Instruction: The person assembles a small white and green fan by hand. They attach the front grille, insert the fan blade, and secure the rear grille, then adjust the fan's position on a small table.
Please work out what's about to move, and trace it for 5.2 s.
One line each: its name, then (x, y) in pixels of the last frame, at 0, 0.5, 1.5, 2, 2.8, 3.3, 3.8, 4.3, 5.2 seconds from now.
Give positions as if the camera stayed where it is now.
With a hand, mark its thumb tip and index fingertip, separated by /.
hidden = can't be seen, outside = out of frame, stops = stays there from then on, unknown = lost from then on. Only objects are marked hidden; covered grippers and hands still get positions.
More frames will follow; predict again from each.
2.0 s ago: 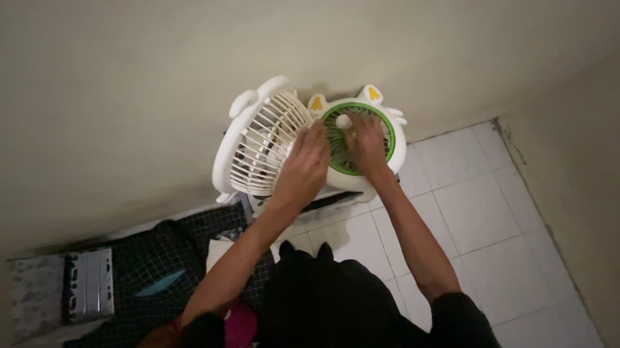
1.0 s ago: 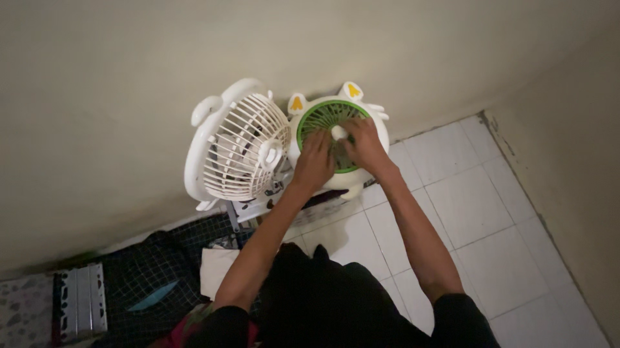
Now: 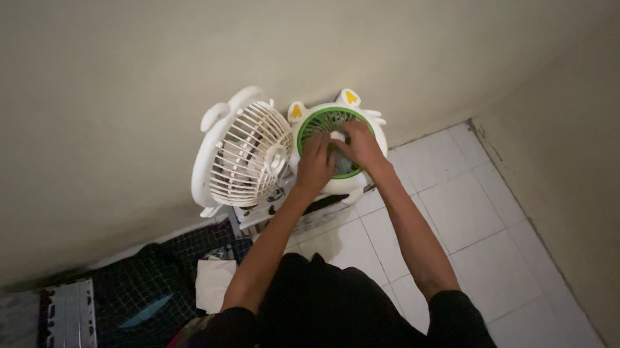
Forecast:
right hand: (335, 142)/(338, 133) (336, 145)/(342, 131) (352, 148)/(349, 143) (352, 152)/(346, 136) (354, 150)/(350, 142) (351, 148)/(344, 133) (351, 148)/(346, 138) (338, 147)/(345, 132) (336, 144)/(343, 127)

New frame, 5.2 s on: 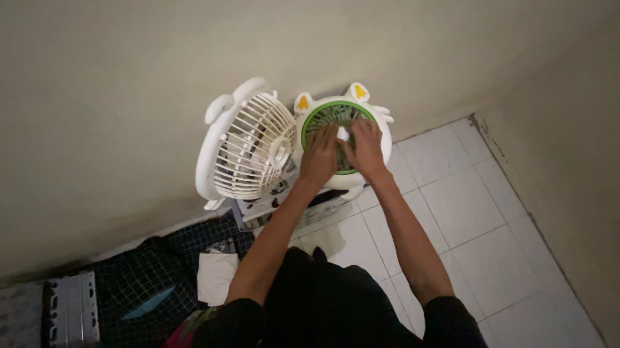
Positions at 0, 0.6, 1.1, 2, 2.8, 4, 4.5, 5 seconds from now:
green and white front fan grille: (343, 140) (342, 139) (344, 141) (340, 142) (343, 142) (345, 126) (348, 116) (338, 108)
white fan body with rear cage: (248, 146) (248, 146) (248, 146) (248, 146) (248, 146) (238, 144) (244, 140) (260, 139)
small round white cap: (343, 134) (341, 134) (343, 135) (338, 139) (342, 140) (340, 132) (339, 123) (327, 113)
left hand: (332, 150)/(333, 127) (331, 143)/(332, 126) (335, 147)/(335, 128) (311, 186)/(309, 161) (302, 192)/(303, 172) (216, 154)/(192, 142) (212, 140)/(199, 129) (244, 135)/(232, 123)
right hand: (340, 141)/(347, 124) (341, 142)/(340, 124) (342, 143)/(348, 120) (337, 190)/(354, 162) (328, 193)/(332, 166) (325, 184)/(329, 163) (324, 179)/(329, 156) (313, 175)/(317, 152)

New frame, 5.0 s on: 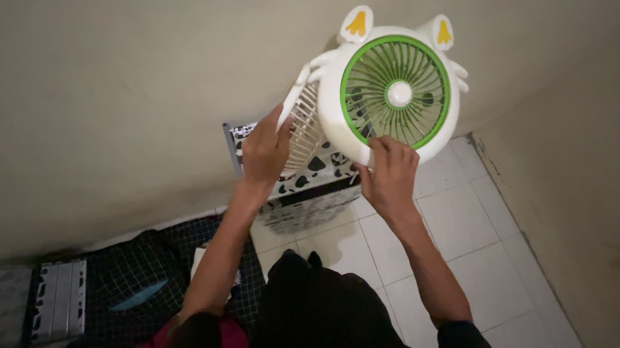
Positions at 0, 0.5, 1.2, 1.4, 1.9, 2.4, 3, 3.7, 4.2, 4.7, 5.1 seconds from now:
green and white front fan grille: (393, 95) (387, 84) (367, 91) (355, 102) (340, 121) (339, 123) (331, 129) (332, 138) (341, 143) (335, 143) (335, 142)
white fan body with rear cage: (300, 126) (294, 138) (296, 148) (300, 157) (315, 156) (314, 159) (323, 162) (322, 157) stops
small round white cap: (399, 94) (398, 84) (376, 88) (363, 98) (347, 117) (347, 118) (338, 126) (337, 132) (346, 138) (338, 136) (339, 136)
left hand: (291, 118)/(281, 103) (327, 149)/(329, 142) (335, 180)/(343, 162) (348, 182)/(357, 166) (354, 191)/(363, 175) (342, 199)/(350, 182) (330, 212)/(332, 204) (322, 208)/(314, 200) (318, 204)/(317, 192) stops
right hand: (358, 165)/(369, 139) (364, 169)/(374, 141) (369, 172)/(369, 142) (369, 174)/(363, 145) (370, 182)/(361, 156) (373, 184)/(361, 158) (368, 189)/(356, 161) (370, 197)/(359, 170) (368, 207)/(355, 178) (359, 186)/(360, 153) (355, 151)/(348, 125)

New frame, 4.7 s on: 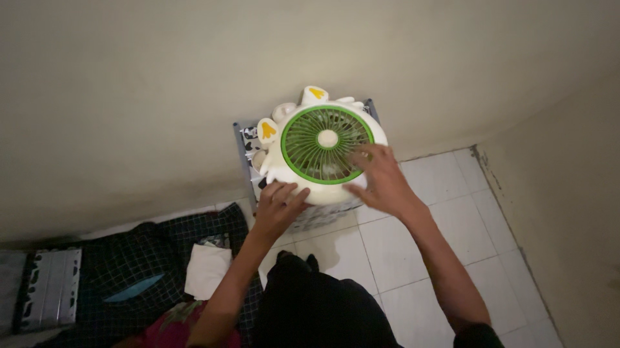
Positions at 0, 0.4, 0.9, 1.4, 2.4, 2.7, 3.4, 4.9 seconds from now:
left hand: (307, 203)/(307, 190) (306, 204)/(308, 192) (318, 205)/(311, 180) (316, 205)/(307, 182) (317, 209)/(309, 181) (319, 212)/(314, 187) (316, 214)/(303, 209) (313, 209)/(286, 192)
right hand: (347, 188)/(350, 157) (345, 154)/(341, 130) (331, 147)/(321, 130) (335, 145)/(325, 130) (319, 148)/(319, 130) stops

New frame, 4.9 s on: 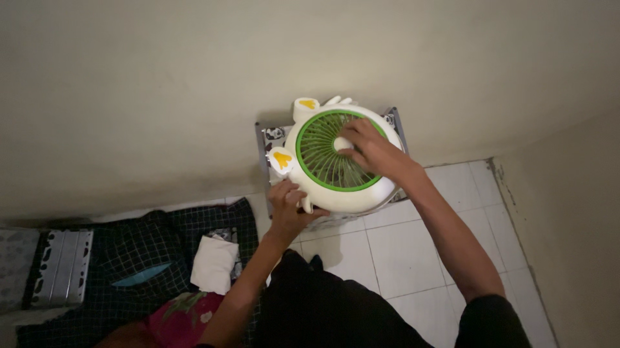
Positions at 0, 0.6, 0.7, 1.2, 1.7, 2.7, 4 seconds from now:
left hand: (328, 212)/(303, 194) (327, 210)/(305, 192) (327, 210)/(306, 194) (318, 209)/(312, 195) stops
right hand: (341, 156)/(340, 136) (343, 157)/(342, 137) (342, 156)/(342, 136) (344, 153)/(342, 133) (347, 153)/(344, 133) (351, 155)/(349, 135) (364, 161)/(359, 135)

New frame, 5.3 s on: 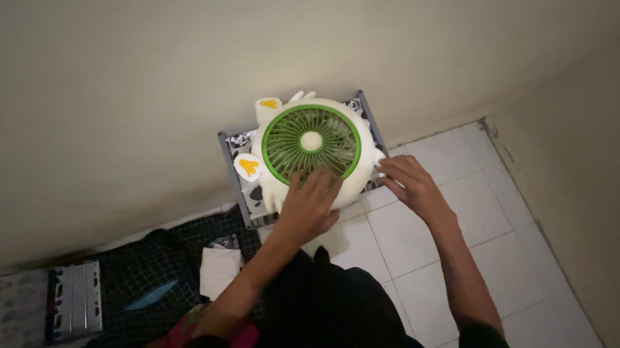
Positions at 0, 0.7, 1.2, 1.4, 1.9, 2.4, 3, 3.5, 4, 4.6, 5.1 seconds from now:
green and white front fan grille: (311, 148) (310, 149) (306, 147) (303, 142) (310, 116) (314, 110) (322, 130) (326, 132) (327, 134) (331, 144) (327, 146)
white fan body with rear cage: hidden hidden hidden (329, 171) (339, 137) (339, 114) (342, 125) (343, 126) (342, 126) (343, 138) (339, 140)
small round white cap: (311, 141) (309, 143) (293, 138) (287, 132) hidden hidden hidden hidden hidden hidden hidden
left hand: (337, 215)/(338, 179) (322, 205)/(332, 180) (309, 201)/(313, 173) (311, 192)/(302, 168) (304, 164)/(278, 134) (286, 138)/(282, 125) (296, 146)/(301, 139) (297, 146)/(295, 145) (295, 152)/(296, 147) (299, 161)/(295, 163) (297, 163)/(295, 163)
right hand: (380, 182)/(381, 169) (381, 179)/(381, 168) (387, 174)/(391, 155) (384, 175)/(386, 161) (371, 181)/(371, 172) (408, 160)/(382, 141) (400, 142)/(393, 131) (399, 138)/(400, 124) (337, 193)/(336, 191) (296, 195)/(292, 170) (285, 189)/(285, 174)

